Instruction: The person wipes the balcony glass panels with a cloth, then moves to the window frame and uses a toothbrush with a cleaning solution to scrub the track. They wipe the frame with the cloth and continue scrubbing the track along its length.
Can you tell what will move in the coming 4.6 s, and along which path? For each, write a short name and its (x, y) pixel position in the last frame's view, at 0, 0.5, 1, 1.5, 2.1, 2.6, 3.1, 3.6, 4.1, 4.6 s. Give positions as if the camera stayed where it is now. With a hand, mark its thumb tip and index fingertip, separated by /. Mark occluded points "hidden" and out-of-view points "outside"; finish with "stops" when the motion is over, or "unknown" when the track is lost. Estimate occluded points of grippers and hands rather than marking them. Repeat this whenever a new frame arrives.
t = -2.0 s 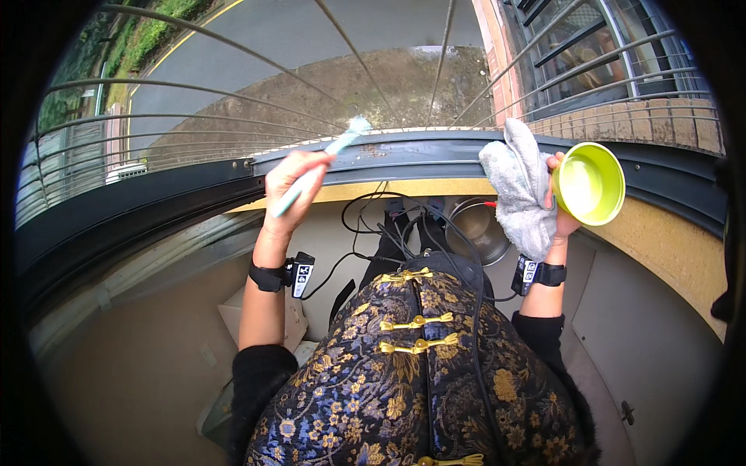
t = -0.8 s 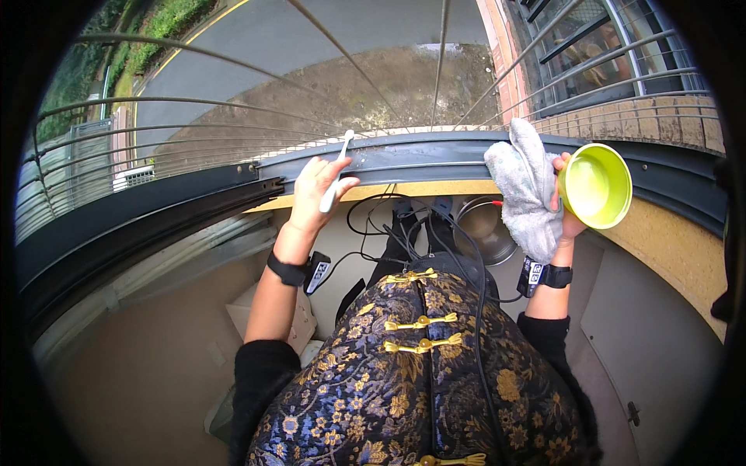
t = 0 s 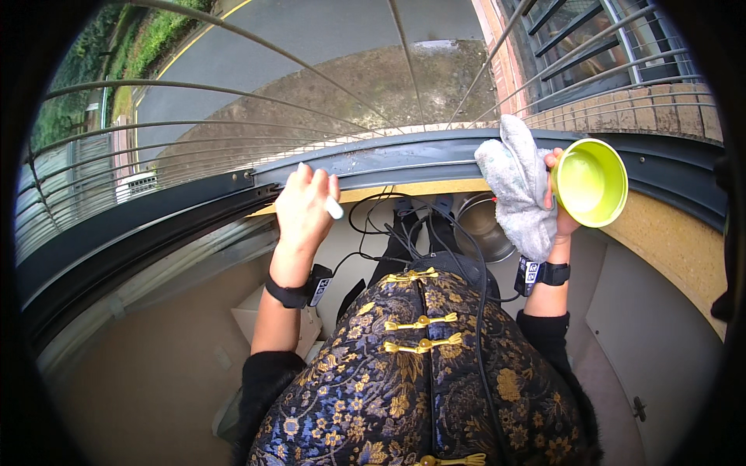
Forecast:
light blue toothbrush: (329, 204) (326, 157) (347, 163) (330, 166) (318, 162) (314, 147) (329, 159) (289, 198) (286, 217) (309, 204)
lime green plastic cup: (590, 182) (588, 184) (588, 184) (588, 182) (589, 186) (587, 185) (587, 184) (594, 185) (606, 207) (615, 205)
grey cleaning cloth: (519, 188) (518, 187) (519, 188) (518, 187) (518, 188) (518, 188) (518, 187) (522, 186) (547, 189) (544, 189)
left hand: (338, 179)/(324, 183) (326, 136)/(343, 149) (352, 166)/(364, 157) (337, 166)/(346, 160) (308, 148)/(324, 155) (310, 140)/(325, 139) (322, 149)/(334, 150) (281, 195)/(291, 185) (270, 239)/(277, 225) (301, 225)/(308, 203)
right hand: (597, 184)/(560, 148) (588, 182)/(559, 150) (595, 178)/(561, 148) (595, 184)/(556, 151) (585, 183)/(557, 153) (585, 179)/(553, 151) (586, 182)/(553, 153) (598, 185)/(562, 151) (594, 198)/(588, 169) (608, 205)/(590, 162)

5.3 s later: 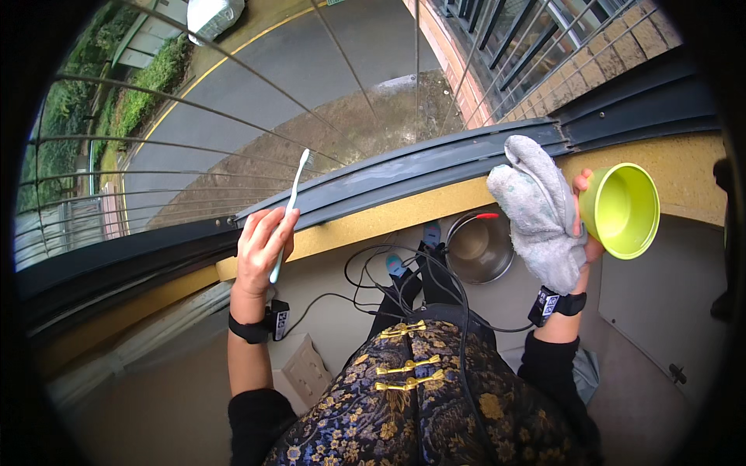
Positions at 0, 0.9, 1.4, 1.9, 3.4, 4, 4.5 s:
light blue toothbrush: (289, 214) (318, 208) (467, 181) (390, 194) (543, 156) (537, 142) (538, 151)
lime green plastic cup: (620, 211) (608, 264) (613, 260) (612, 271) (608, 251) stops
grey cleaning cloth: (540, 214) (534, 245) (536, 236) (536, 240) (543, 216) (543, 220) (547, 216)
left hand: (284, 226)/(298, 208) (320, 225)/(316, 209) (455, 199)/(472, 177) (377, 211)/(399, 193) (534, 162)/(552, 154) (529, 150)/(543, 143) (528, 156)/(546, 148)
right hand: (617, 205)/(584, 171) (595, 244)/(586, 230) (600, 242)/(587, 223) (606, 259)/(583, 231) (609, 233)/(581, 222) (604, 241)/(581, 226) (619, 244)/(587, 222)

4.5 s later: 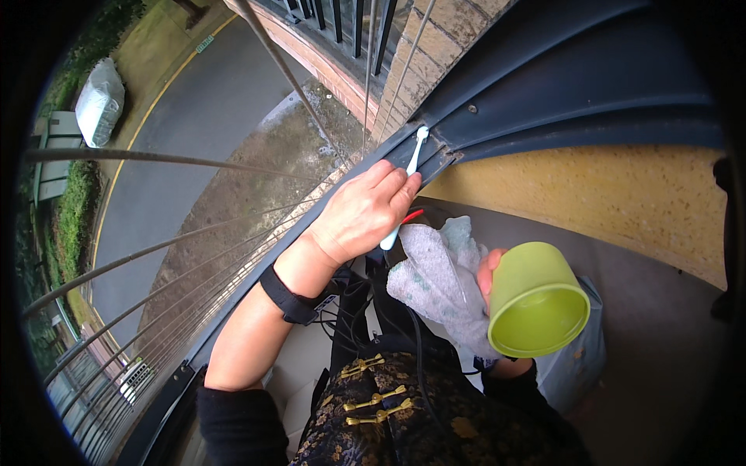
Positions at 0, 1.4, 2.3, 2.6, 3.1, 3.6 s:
light blue toothbrush: (407, 186) (376, 150) (315, 243) (235, 352) (240, 369) (255, 320)
lime green plastic cup: (537, 301) (535, 298) (537, 294) (548, 276) (550, 264) (551, 271)
left hand: (396, 199)/(416, 177) (365, 169)/(382, 143) (297, 263)/(322, 230) (238, 372)/(233, 344) (250, 383)/(229, 356) (255, 340)/(249, 304)
right hand: (555, 274)/(502, 263) (572, 278)/(499, 261) (552, 270)/(507, 262) (525, 265)/(503, 243) (510, 257)/(488, 232) (509, 255)/(493, 240)

